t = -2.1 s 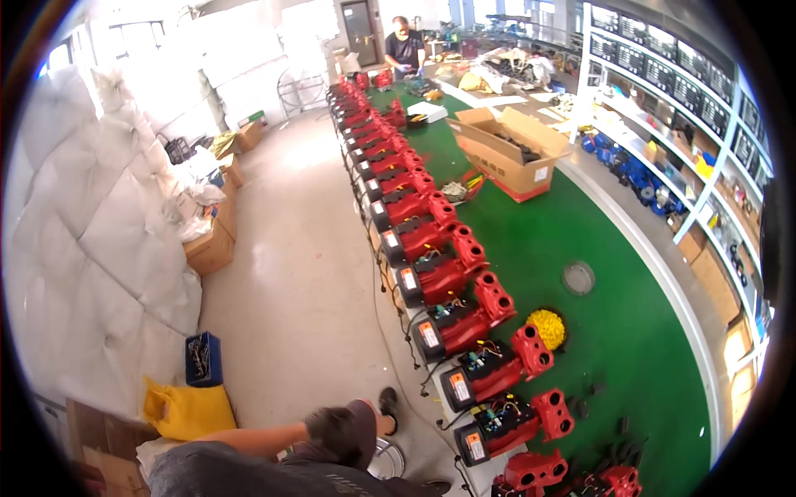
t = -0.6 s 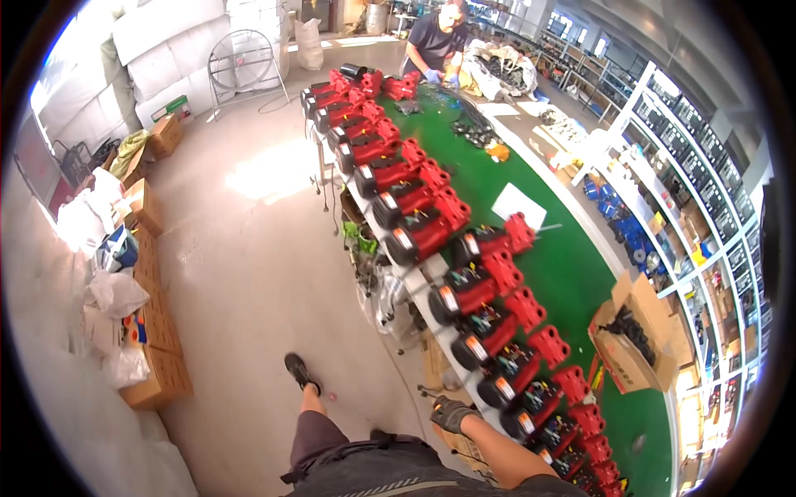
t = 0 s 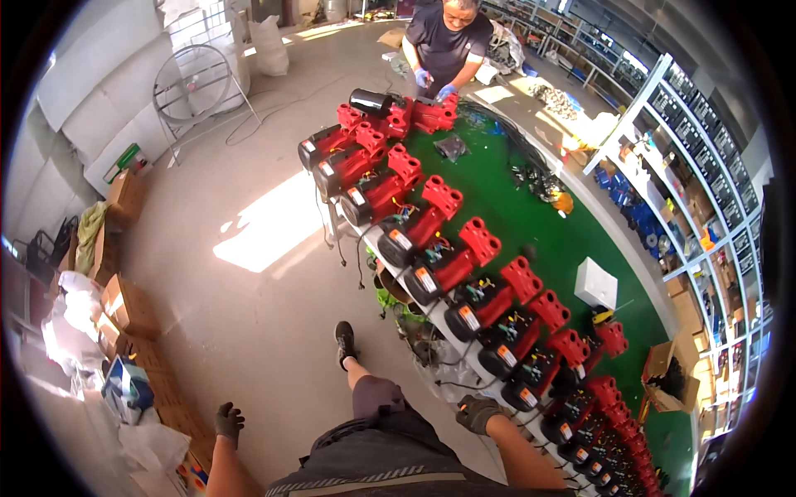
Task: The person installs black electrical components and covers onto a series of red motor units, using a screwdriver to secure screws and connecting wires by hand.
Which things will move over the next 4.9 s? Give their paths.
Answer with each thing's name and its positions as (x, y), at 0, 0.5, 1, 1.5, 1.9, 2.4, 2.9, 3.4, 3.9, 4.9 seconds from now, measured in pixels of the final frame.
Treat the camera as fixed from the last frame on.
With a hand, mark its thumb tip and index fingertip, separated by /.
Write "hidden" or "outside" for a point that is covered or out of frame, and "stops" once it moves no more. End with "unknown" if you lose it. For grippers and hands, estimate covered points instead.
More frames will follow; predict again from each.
orange and dark green screwdriver: (463, 406) (343, 209) (321, 122) (326, 122) hidden hidden hidden hidden hidden (168, 229)
left hand: (235, 412)/(234, 404) (227, 305)/(227, 305) (225, 138)/(228, 137) (269, 116)/(271, 118) (328, 98)/(330, 101) (362, 99)/(363, 103) (371, 97)/(371, 101) (363, 94)/(365, 99) (367, 132)/(370, 135) (286, 139)/(291, 140)
right hand: (456, 415)/(464, 406) (333, 208)/(345, 208) (313, 119)/(321, 124) (324, 117)/(325, 126) (275, 123)/(269, 124) (288, 91)/(283, 96) (291, 109)/(286, 114) (271, 136)/(268, 139) (261, 128)/(258, 130) (186, 246)/(184, 244)

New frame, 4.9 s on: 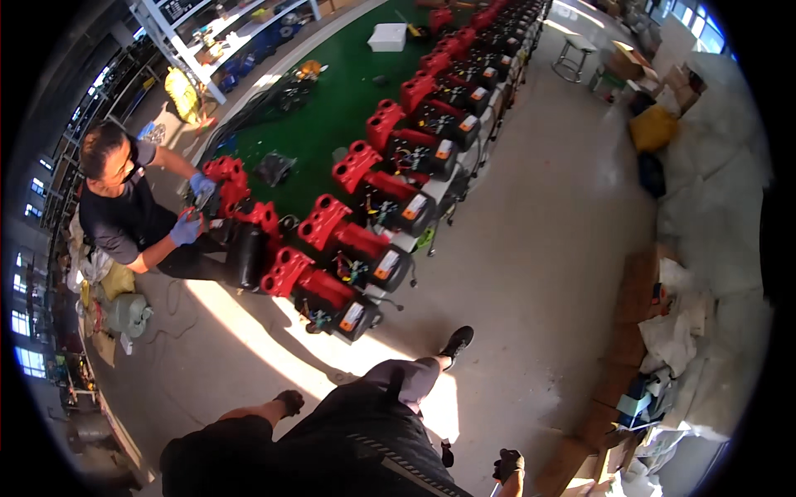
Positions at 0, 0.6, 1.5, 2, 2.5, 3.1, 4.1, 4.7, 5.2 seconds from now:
orange and dark green screwdriver: (500, 481) hidden hidden (625, 108) (599, 15) outside outside outside outside
left hand: (299, 414)/(296, 408) (443, 261)/(445, 262) (536, 114)/(534, 116) (553, 46)/(550, 47) (563, 8)/(562, 8) outside outside stops
right hand: (504, 450)/(502, 454) (579, 365)/(577, 367) (636, 182)/(638, 186) (623, 105)/(624, 108) (594, 15)/(594, 15) outside outside outside outside

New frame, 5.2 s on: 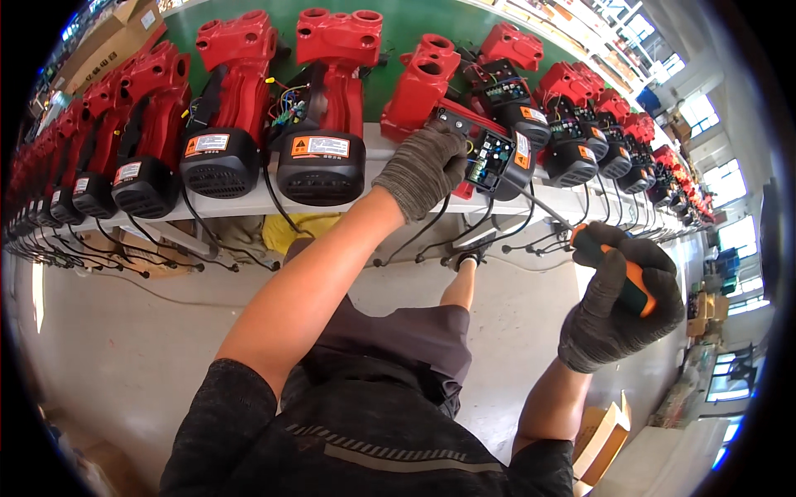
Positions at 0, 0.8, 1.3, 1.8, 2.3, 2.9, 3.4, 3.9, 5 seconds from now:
orange and dark green screwdriver: (595, 251) (564, 223) (542, 222) (534, 227) (533, 225) (534, 226) (534, 223) (530, 226) (522, 230)
right hand: (608, 252)/(659, 263) (580, 224)/(622, 231) (550, 234)/(576, 233) (533, 255)/(553, 251) (541, 254)/(552, 243) (541, 258)/(552, 250) (539, 254)/(556, 233) (542, 260)/(546, 237) (537, 276)/(539, 241)

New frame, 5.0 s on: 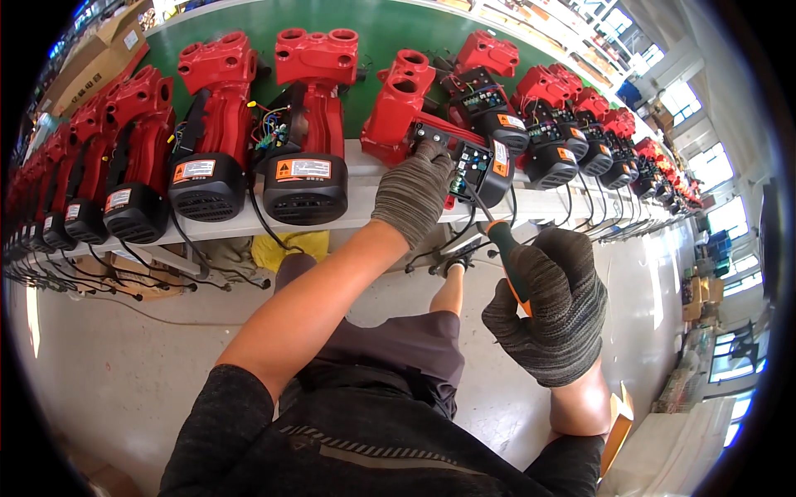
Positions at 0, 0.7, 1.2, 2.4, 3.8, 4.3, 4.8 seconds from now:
orange and dark green screwdriver: (501, 240) (506, 236) (507, 246) (499, 227) (508, 238) (501, 241) (496, 219)
left hand: (446, 175)/(446, 165) (450, 177)/(449, 165) (450, 177)/(449, 166) (459, 177)/(457, 168) (473, 179)/(473, 170) (473, 176)/(472, 168) (468, 176)/(466, 166)
right hand: (520, 282)/(518, 250) (509, 295)/(509, 263) (506, 301)/(499, 278) (527, 280)/(518, 226) (533, 279)/(519, 254) (517, 273)/(524, 245) (522, 265)/(528, 252)

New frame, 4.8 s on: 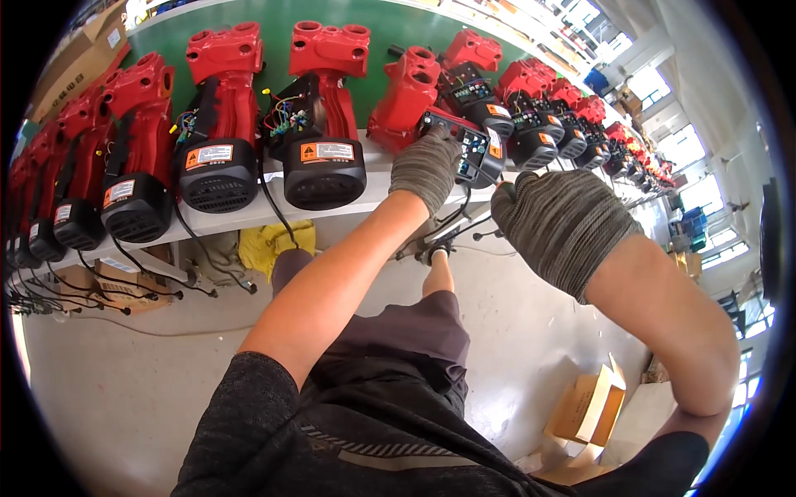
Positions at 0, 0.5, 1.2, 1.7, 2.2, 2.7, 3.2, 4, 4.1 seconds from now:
orange and dark green screwdriver: (500, 189) (527, 189) (484, 201) (460, 159) (448, 175) (495, 190) (453, 176) (449, 204) (450, 206)
left hand: (458, 159)/(455, 150) (452, 154)/(449, 148) (403, 162)/(408, 140) (429, 169)/(436, 155) (425, 169)/(431, 162) stops
right hand: (528, 225)/(529, 215) (527, 199)/(524, 191) (460, 192)/(461, 186) (444, 168)/(447, 169) (452, 179)/(463, 157) (471, 180)/(456, 188) (444, 177)/(447, 171) (443, 175)/(432, 191) (447, 176)/(434, 193)

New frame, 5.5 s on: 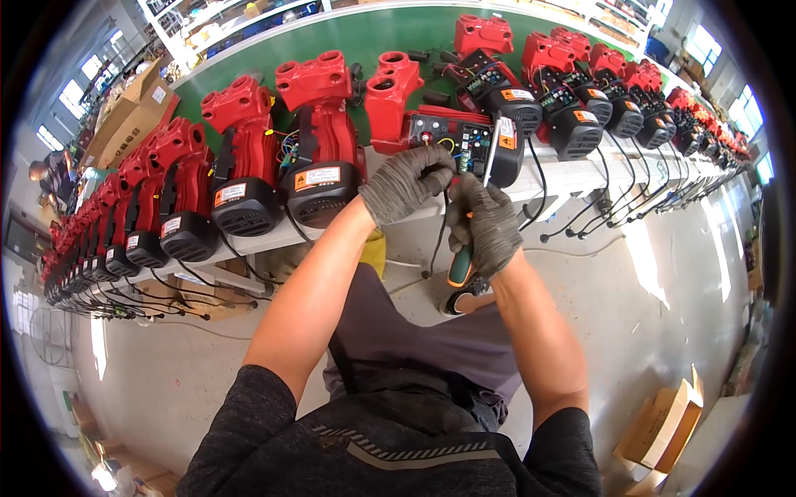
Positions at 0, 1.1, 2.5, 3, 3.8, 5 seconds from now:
orange and dark green screwdriver: (474, 217) (487, 183) (572, 270) (543, 208) (489, 199) (482, 204)
left hand: (447, 176)/(450, 171) (448, 175)/(453, 166) (453, 169)/(453, 156) (457, 169)/(456, 155) (454, 165)/(453, 155) (462, 168)/(462, 156)
right hand: (467, 174)/(455, 197) (462, 175)/(469, 171) (585, 301)/(581, 264) (567, 227)/(618, 208) (496, 227)/(519, 185) (508, 248)/(486, 191)

